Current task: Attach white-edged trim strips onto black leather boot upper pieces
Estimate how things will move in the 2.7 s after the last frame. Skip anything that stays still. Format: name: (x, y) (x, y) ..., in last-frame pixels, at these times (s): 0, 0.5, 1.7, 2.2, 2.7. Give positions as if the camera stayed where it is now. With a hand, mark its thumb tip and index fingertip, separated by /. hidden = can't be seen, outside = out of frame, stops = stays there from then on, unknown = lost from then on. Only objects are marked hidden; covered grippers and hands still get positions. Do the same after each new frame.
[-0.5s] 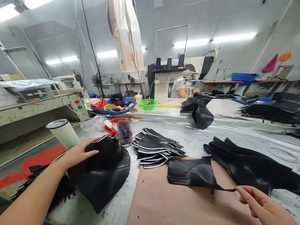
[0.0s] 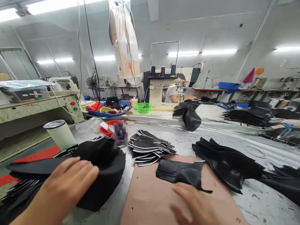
large black leather boot panel: (89, 172) outside (146, 208) outside outside
left hand: (86, 178)/(97, 175) (100, 210)/(110, 196) (89, 166)/(91, 160) outside/(160, 153) outside/(162, 203)
right hand: (163, 212)/(162, 189) outside/(184, 209) unknown

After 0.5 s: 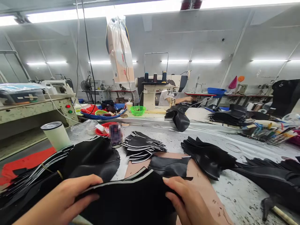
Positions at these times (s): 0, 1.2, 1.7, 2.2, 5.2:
large black leather boot panel: (131, 200) (137, 192) (187, 205) outside hidden
left hand: (98, 191)/(107, 181) (89, 158)/(90, 155) (157, 206)/(148, 145) outside/(152, 193) unknown

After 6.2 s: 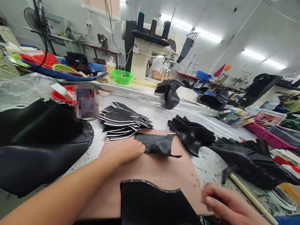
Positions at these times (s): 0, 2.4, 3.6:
white-edged black trim strip: (154, 139) (151, 155) (146, 156)
curved black leather vamp piece: (160, 148) (166, 175) (162, 177)
large black leather boot panel: (155, 205) (141, 207) (168, 212)
left hand: (143, 148)/(139, 150) (135, 218)/(131, 193) (157, 219)/(148, 179)
right hand: (201, 194)/(204, 208) (144, 180)/(145, 168) (172, 177)/(167, 159)

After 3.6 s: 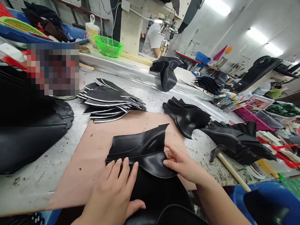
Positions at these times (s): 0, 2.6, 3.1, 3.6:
white-edged black trim strip: (136, 140) outside hidden hidden
curved black leather vamp piece: (152, 159) outside hidden hidden
large black leather boot panel: (157, 197) (190, 34) (165, 46) (165, 46)
white-edged black trim strip: hidden (105, 84) (97, 89) (118, 151)
right hand: (163, 161)/(158, 142) (206, 24)/(203, 22) (111, 98)/(110, 93) (137, 144)/(130, 148)

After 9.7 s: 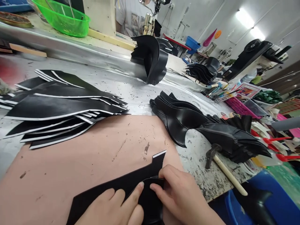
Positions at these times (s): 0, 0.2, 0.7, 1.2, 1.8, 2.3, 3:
white-edged black trim strip: (117, 187) (121, 183) (120, 183) (114, 163) (106, 141) stops
curved black leather vamp piece: (150, 203) (153, 199) (152, 200) (137, 180) (118, 156) stops
right hand: (156, 181)/(160, 187) (163, 179)/(163, 185) (165, 170)/(173, 170) unknown

